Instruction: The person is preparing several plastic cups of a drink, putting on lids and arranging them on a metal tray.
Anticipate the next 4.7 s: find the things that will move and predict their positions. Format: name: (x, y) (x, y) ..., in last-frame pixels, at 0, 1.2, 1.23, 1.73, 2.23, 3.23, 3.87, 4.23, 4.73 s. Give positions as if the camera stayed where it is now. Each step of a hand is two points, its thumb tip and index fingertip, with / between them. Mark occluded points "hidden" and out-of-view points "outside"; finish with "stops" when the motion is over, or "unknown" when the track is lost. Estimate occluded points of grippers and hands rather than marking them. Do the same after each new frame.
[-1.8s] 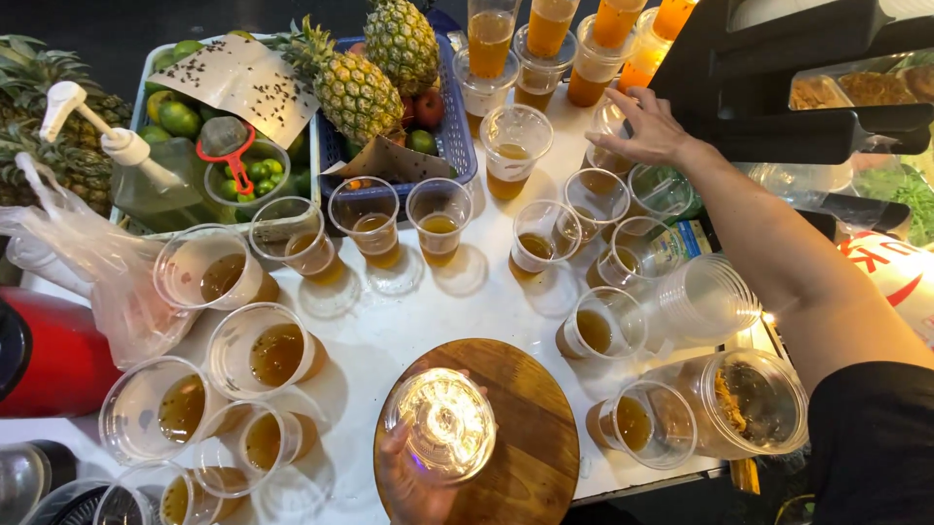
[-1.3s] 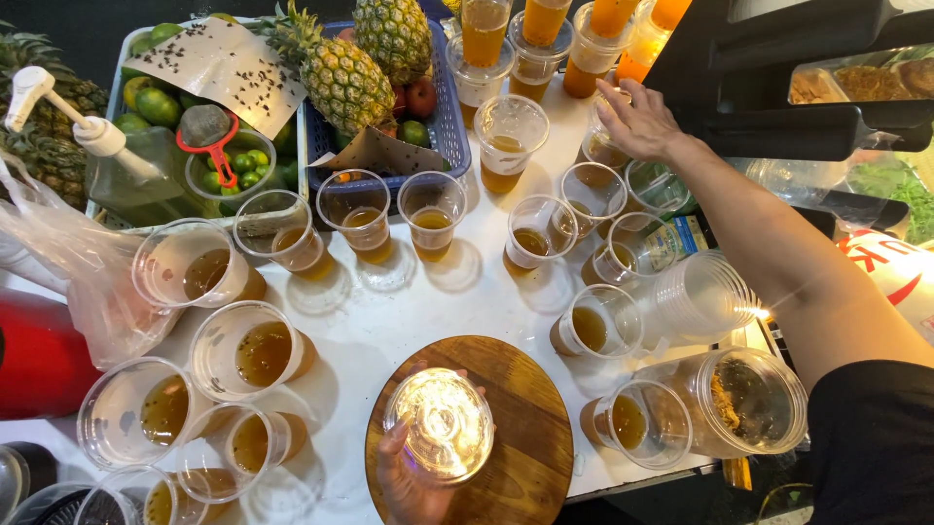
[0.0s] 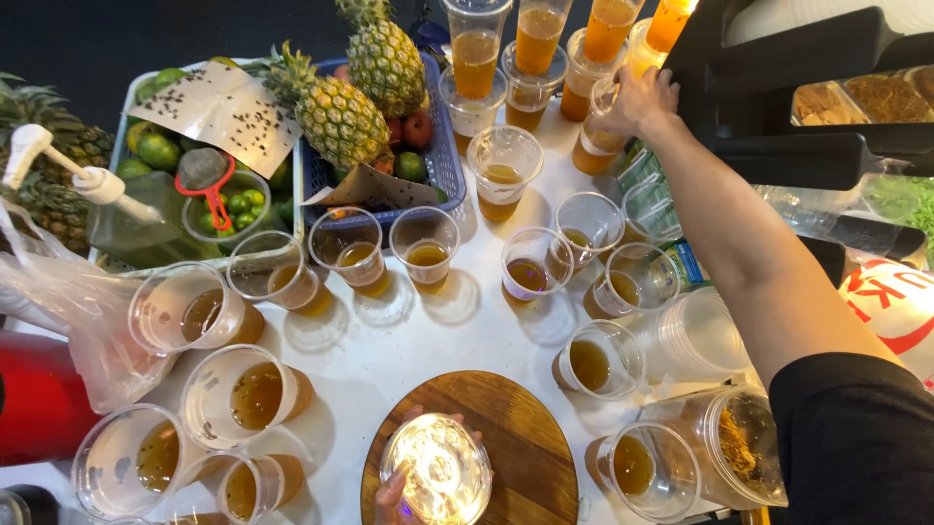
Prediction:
stack of clear plastic lids: (436, 470) (433, 474) (432, 473) (428, 485) (436, 480) outside outside outside outside
large lidded plastic cup of tea: (502, 171) (515, 164) (519, 161) (536, 141) (529, 158) stops
large clear plastic lid: hidden hidden hidden hidden hidden hidden (178, 435) (200, 406) (201, 413)
left hand: (399, 468)/(420, 408) (390, 478)/(417, 413) (389, 478)/(416, 413) (382, 486)/(413, 420) (390, 481)/(435, 424) outside outside outside outside
right hand: (590, 133)/(620, 74) (508, 183)/(511, 122) (511, 180)/(516, 117) (520, 155)/(540, 88) (513, 203)/(511, 138) outside (208, 497)/(173, 390) (182, 454)/(159, 379) (181, 439)/(150, 407)

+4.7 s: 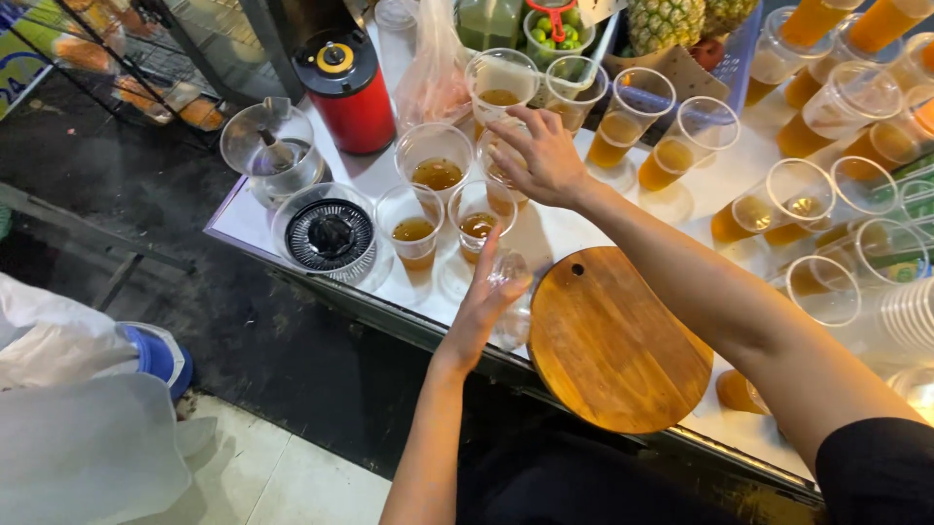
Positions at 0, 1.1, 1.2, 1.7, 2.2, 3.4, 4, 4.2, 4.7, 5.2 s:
stack of clear plastic lids: (506, 296) (490, 280) (493, 266) (494, 284) (590, 326) (467, 226) (540, 269) (560, 280) (572, 270) (466, 274)
large plastic cup of tea with passion fruit seeds: (509, 160) (507, 163) (525, 161) (560, 186) (567, 201) stops
large clear plastic lid: (512, 152) (511, 153) (527, 153) (562, 177) (571, 193) stops
small clear plastic lid: hidden hidden hidden hidden hidden (505, 151) (640, 297) (637, 344) (615, 318) (586, 283)
left hand: (515, 281)/(500, 225) (516, 282)/(489, 234) (512, 281)/(489, 235) (501, 269)/(500, 228) (547, 267)/(604, 272) (421, 189)/(469, 167) (504, 210)/(570, 223) (522, 216)/(590, 230) (534, 214)/(600, 227) (439, 236)/(488, 230)
right hand: (496, 159)/(489, 125) (491, 167)/(486, 130) (498, 168)/(503, 128) (539, 193)/(571, 128) (582, 382)/(573, 264) (517, 137)/(483, 97) (683, 266)/(673, 260) (655, 310)/(653, 306) (545, 331)/(580, 209) (501, 63)/(485, 34)

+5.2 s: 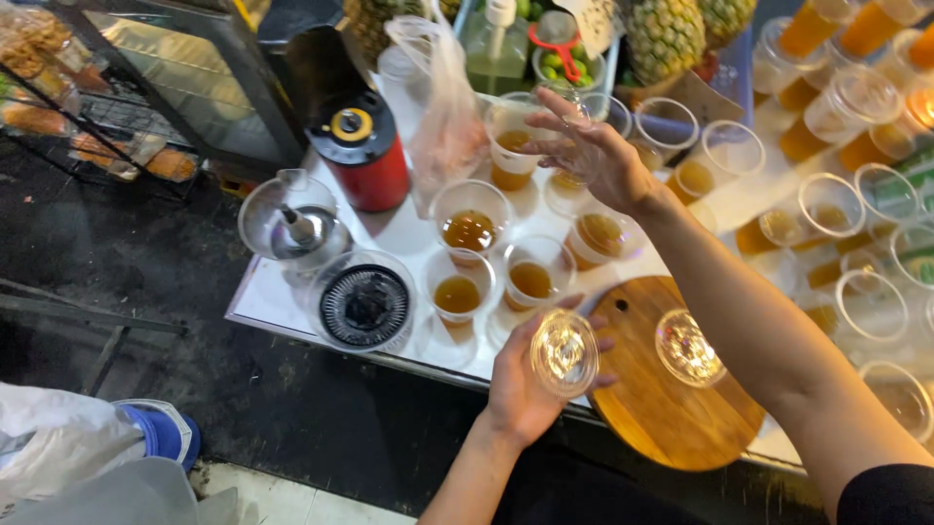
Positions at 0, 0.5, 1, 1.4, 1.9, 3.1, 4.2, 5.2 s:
stack of clear plastic lids: (565, 351) (502, 349) (503, 341) (506, 343) (605, 352) (737, 291) (754, 290) (752, 289)
large clear plastic lid: (559, 120) (521, 126) (517, 126) (510, 121) (519, 129) stops
left hand: (530, 315)/(575, 298) (470, 314)/(520, 298) (470, 305)/(519, 291) (478, 308)/(527, 294) (633, 368)/(618, 319) (727, 287)/(730, 255) (726, 267)/(744, 264) (732, 265)/(750, 261)
right hand: (581, 129)/(539, 90) (497, 155)/(506, 88) (494, 167)/(498, 90) (486, 140)/(491, 94) (661, 168)/(666, 150) (756, 323)/(741, 307) (756, 340)/(737, 329) (743, 331)/(725, 326)

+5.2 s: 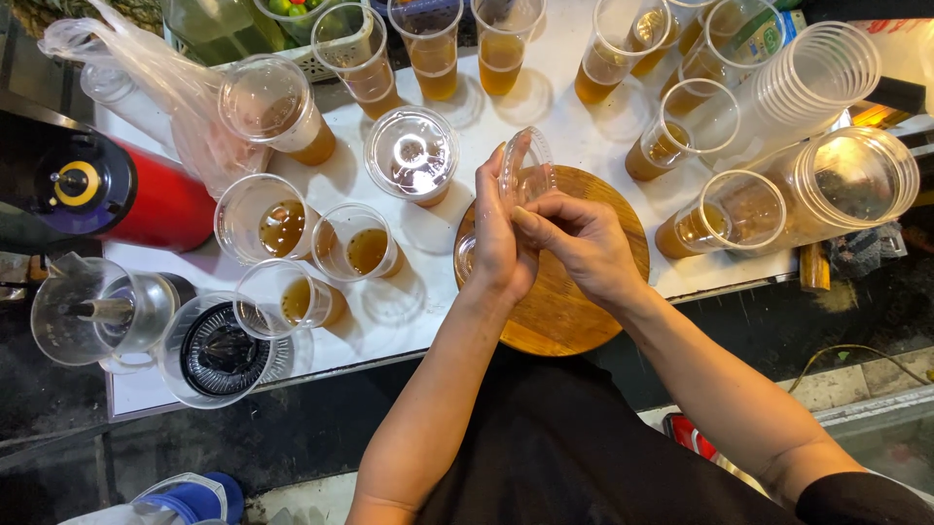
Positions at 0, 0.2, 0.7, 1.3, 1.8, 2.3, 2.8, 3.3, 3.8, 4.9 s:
stack of clear plastic lids: (525, 171) (525, 171) (523, 172) (522, 168) (475, 255) (331, 365) (253, 398) (291, 367) (289, 371) (283, 351)
large clear plastic lid: hidden hidden hidden hidden (537, 162) (308, 294) (217, 249) (226, 232) (202, 227) (215, 237)
left hand: (487, 158)/(526, 134) (487, 158)/(527, 135) (484, 157)/(529, 137) (539, 176)/(516, 137) (441, 252)/(468, 236) (289, 345)/(319, 313) (263, 393)/(279, 371) (294, 387)/(296, 369) (295, 391)/(294, 372) (302, 370)/(301, 348)
right hand: (527, 221)/(516, 221) (527, 219)/(515, 222) (521, 218)/(514, 221) (541, 213)/(533, 207) (604, 155)/(590, 174) (375, 332)/(287, 244) (258, 305)/(181, 193) (251, 290)/(189, 203) (225, 267)/(154, 206) (199, 214)/(171, 164)

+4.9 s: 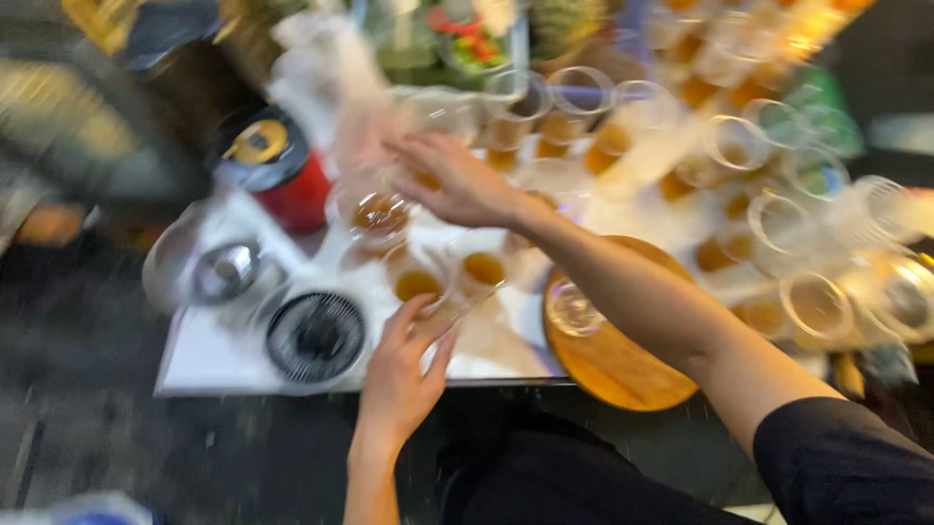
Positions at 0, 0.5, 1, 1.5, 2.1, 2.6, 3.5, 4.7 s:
stack of clear plastic lids: (435, 321) (651, 305) outside outside hidden hidden hidden hidden
small plastic cup of tea: (712, 156) (712, 156) (712, 156) (712, 156) (712, 156) (712, 156) (712, 156) (711, 176)
small clear plastic lid: (575, 306) (575, 306) (575, 306) (588, 313) (605, 321) (701, 310) (670, 321) (590, 341)
small clear plastic lid: hidden hidden hidden hidden hidden hidden (813, 256) (749, 154)
left hand: (450, 342)/(450, 322) (628, 315)/(632, 302) (597, 321)/(601, 302) unknown
right hand: (401, 182)/(390, 136) (682, 305)/(662, 287) outside outside outside (687, 370)/(713, 271) (778, 297)/(804, 227) (708, 182)/(728, 120)

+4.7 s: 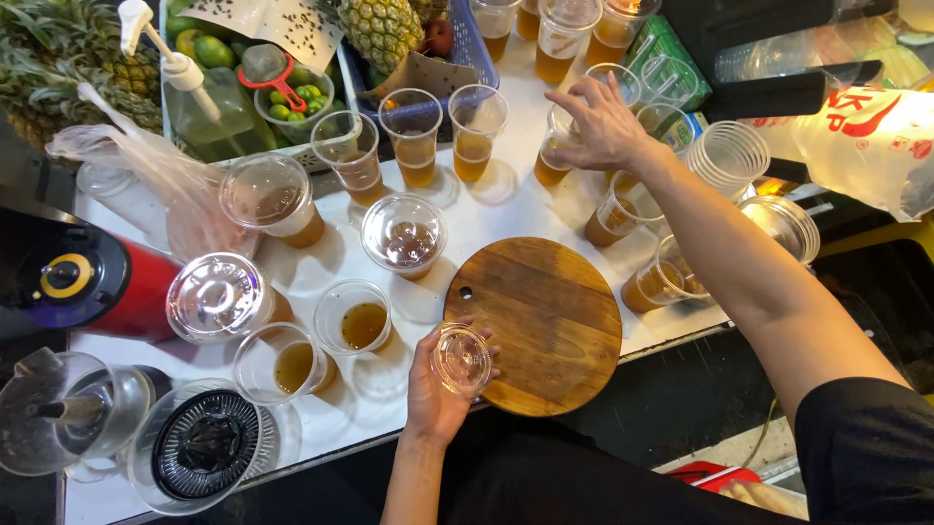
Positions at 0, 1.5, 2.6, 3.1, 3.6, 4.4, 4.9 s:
small plastic cup of tea: (562, 146) outside (495, 34) (510, 10) stops
small plastic cup of tea: (476, 130) (476, 130) (476, 130) (476, 130) (476, 104) (511, 66) outside
small clear plastic lid: (460, 359) (463, 321) (526, 296) (518, 226) (477, 79) (514, 30) outside
small clear plastic lid: (574, 121) outside (488, 11) outside stops
left hand: (431, 330)/(470, 318) (443, 307)/(463, 269) (498, 286)/(506, 261) (498, 211)/(501, 199) (494, 285)/(498, 270) (490, 294)/(494, 282) (473, 302)/(473, 291)
right hand: (550, 157)/(548, 91) outside (489, 55)/outside (556, 254)/(485, 200) (471, 116)/(450, 58) (505, 79)/(491, 8) outside

